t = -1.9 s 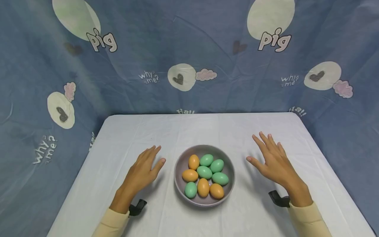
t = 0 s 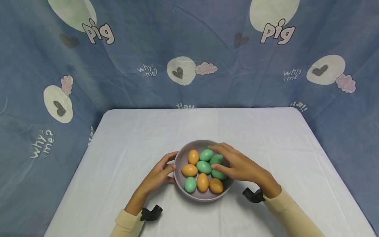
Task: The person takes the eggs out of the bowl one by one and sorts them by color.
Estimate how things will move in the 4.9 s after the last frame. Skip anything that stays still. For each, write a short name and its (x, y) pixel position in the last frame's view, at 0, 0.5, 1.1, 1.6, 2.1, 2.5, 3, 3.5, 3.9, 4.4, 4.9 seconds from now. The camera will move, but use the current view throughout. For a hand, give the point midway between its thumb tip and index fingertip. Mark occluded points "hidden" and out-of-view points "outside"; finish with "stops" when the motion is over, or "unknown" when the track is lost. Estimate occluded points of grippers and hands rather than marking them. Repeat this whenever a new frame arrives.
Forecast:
right hand: (205, 158) (198, 162) (190, 161) (185, 165) (182, 169) (180, 169) (179, 171) (178, 172) (177, 172) (177, 171) (180, 167)

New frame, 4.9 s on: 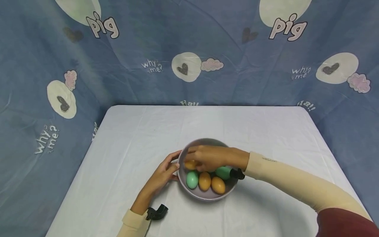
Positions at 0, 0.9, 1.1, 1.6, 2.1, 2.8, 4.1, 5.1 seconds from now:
orange egg: (191, 164) (215, 148) (224, 147) (244, 146) (254, 152) (260, 156) (262, 158) (260, 160)
right hand: (184, 165) (209, 150) (218, 148) (237, 147) (246, 152) (252, 156) (254, 156) (236, 143)

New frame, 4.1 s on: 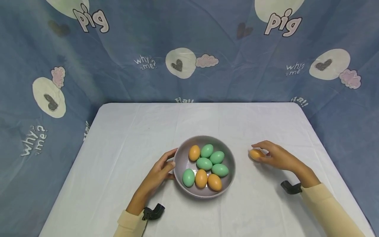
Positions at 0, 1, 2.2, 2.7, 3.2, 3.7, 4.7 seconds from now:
right hand: (249, 153) (232, 141) (200, 149) (193, 150) (188, 152) (187, 153) (186, 158)

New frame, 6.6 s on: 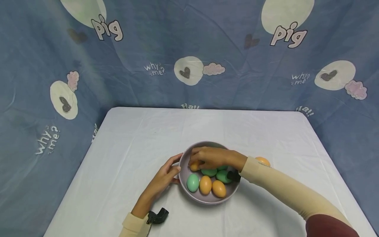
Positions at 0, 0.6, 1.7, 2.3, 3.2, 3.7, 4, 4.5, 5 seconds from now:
orange egg: (196, 165) (199, 160) (261, 145) (270, 147) (269, 154) (269, 155) (268, 155) (269, 156) (270, 158)
right hand: (188, 167) (192, 161) (254, 146) (261, 147) (262, 152) (261, 153) (261, 154) (261, 153) (254, 150)

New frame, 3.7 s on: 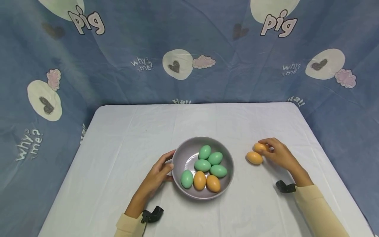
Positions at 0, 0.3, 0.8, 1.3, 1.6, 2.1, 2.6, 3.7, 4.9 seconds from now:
right hand: (253, 147) (253, 147) (253, 146) (246, 144) (231, 146) (215, 152) (207, 154) (189, 163) (189, 177)

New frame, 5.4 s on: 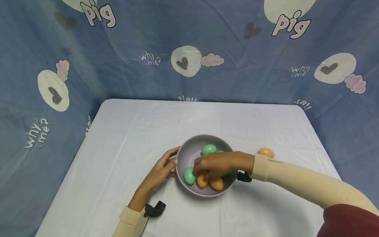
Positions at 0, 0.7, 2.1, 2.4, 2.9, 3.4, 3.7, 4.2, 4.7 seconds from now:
orange egg: (202, 180) (202, 183) (206, 172) (211, 164) (235, 152) (263, 143) (269, 141) (272, 143) (272, 145)
right hand: (196, 179) (195, 185) (200, 175) (204, 165) (229, 152) (255, 142) (262, 140) stops

